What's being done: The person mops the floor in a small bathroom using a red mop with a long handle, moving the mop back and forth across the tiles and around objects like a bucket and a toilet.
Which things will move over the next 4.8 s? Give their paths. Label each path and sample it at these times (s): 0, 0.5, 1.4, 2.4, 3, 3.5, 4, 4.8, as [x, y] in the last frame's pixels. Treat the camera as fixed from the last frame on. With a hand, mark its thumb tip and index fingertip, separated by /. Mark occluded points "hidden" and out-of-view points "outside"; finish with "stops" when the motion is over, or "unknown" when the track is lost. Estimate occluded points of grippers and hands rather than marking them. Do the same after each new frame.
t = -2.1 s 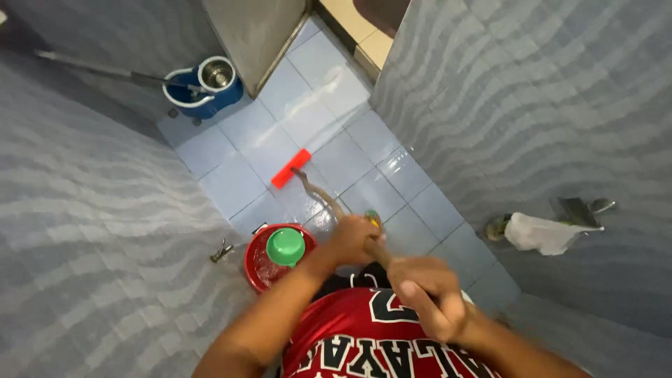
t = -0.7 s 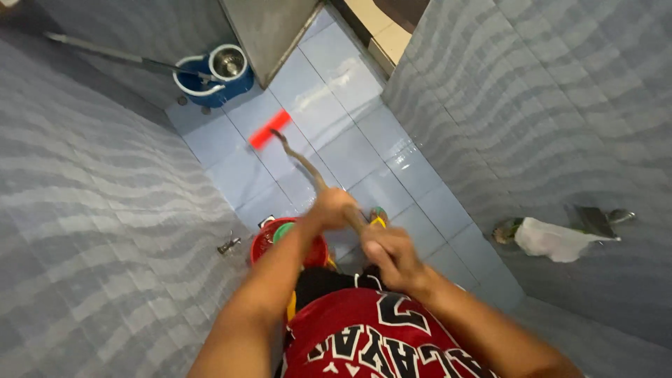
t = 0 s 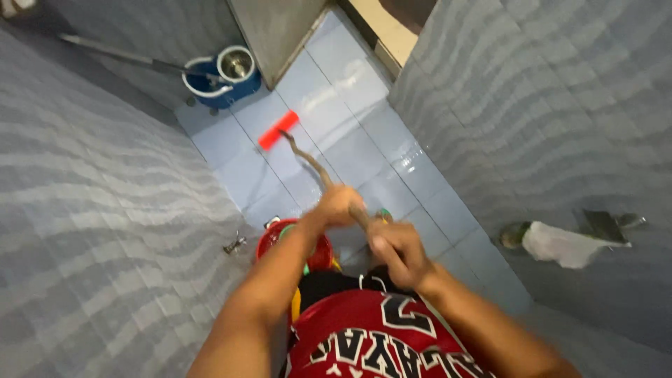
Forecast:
red mop with long wooden handle: [308, 158] [291, 155] [313, 179] [332, 185] [333, 182] [321, 182] [313, 172] [317, 177]
left hand: [366, 219]/[359, 213] [354, 214]/[349, 209] [375, 240]/[370, 235] [390, 242]/[384, 237] [388, 238]/[379, 236] [373, 242]/[377, 236] [365, 233]/[362, 226] [373, 233]/[367, 229]
right hand: [381, 243]/[389, 256] [359, 238]/[372, 248] [397, 284]/[407, 295] [418, 280]/[427, 294] [411, 284]/[424, 298] [406, 274]/[411, 287] [389, 259]/[393, 271] [396, 278]/[406, 286]

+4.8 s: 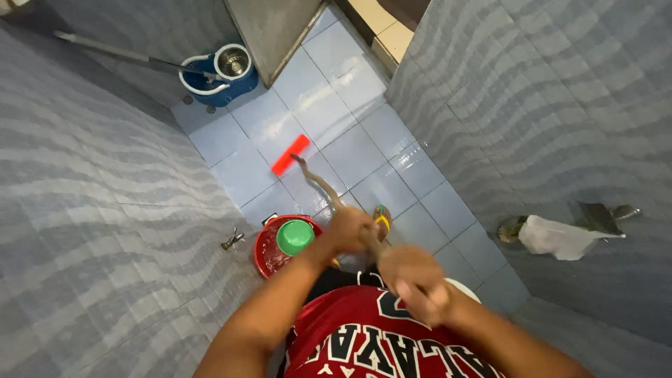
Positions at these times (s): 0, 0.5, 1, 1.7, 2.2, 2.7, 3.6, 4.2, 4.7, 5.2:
red mop with long wooden handle: [318, 181] [321, 185] [327, 194] [320, 178] [325, 174] [329, 179] [311, 178] [321, 181] [317, 174] [313, 166]
left hand: [374, 237]/[368, 233] [380, 237]/[370, 238] [384, 245]/[376, 244] [375, 233]/[370, 227] [379, 229]/[367, 230] [391, 238]/[378, 236] [363, 229]/[357, 225] [373, 236]/[372, 230] [368, 233]/[367, 225] [362, 221]/[360, 216]
right hand: [396, 281]/[406, 290] [407, 281]/[414, 294] [413, 287]/[420, 301] [401, 260]/[407, 273] [399, 279]/[407, 287] [414, 291]/[422, 299] [383, 253]/[395, 265] [399, 268]/[403, 269] [392, 263]/[396, 270] [383, 242]/[389, 256]

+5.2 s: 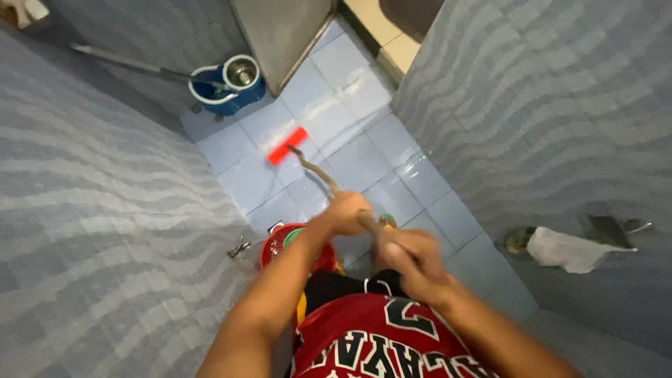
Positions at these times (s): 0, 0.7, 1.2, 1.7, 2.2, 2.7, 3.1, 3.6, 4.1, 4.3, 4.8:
red mop with long wooden handle: [316, 170] [330, 184] [329, 178] [316, 179] [304, 169] [302, 168] [313, 173] [314, 174] [308, 178] [290, 144] [290, 158]
left hand: [365, 224]/[363, 220] [383, 246]/[386, 237] [382, 242]/[383, 230] [367, 238]/[364, 233] [356, 226]/[354, 221] [358, 223]/[353, 220] [366, 229]/[361, 224] [367, 229]/[367, 223] [381, 222]/[364, 229] [356, 192]/[347, 194] [356, 204]/[349, 205]
right hand: [387, 246]/[393, 260] [417, 284]/[421, 294] [416, 267]/[417, 279] [394, 267]/[402, 276] [373, 251]/[381, 260] [369, 244]/[373, 256] [381, 260]/[388, 269] [386, 260]/[392, 271] [367, 282]/[380, 282] [336, 229]/[341, 230] [333, 232]/[340, 236]

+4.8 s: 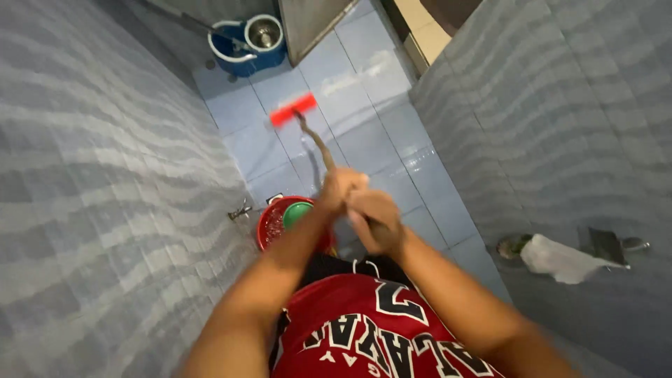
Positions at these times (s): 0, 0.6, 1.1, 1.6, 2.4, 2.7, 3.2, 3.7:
red mop with long wooden handle: [315, 138] [311, 126] [316, 134] [324, 153] [323, 151] [319, 156] [332, 168] [348, 170]
left hand: [369, 196]/[361, 195] [362, 169]/[350, 174] [367, 183]/[356, 186] [377, 206]/[364, 207] [374, 208]/[364, 209] [372, 217]/[363, 215] [386, 222]/[373, 223] [404, 226]/[389, 231]
right hand: [354, 218]/[360, 223] [343, 191]/[346, 198] [352, 203]/[355, 209] [361, 231]/[360, 231] [363, 242]/[367, 244] [357, 247]/[366, 253] [380, 264]/[384, 269] [399, 272]/[408, 280]

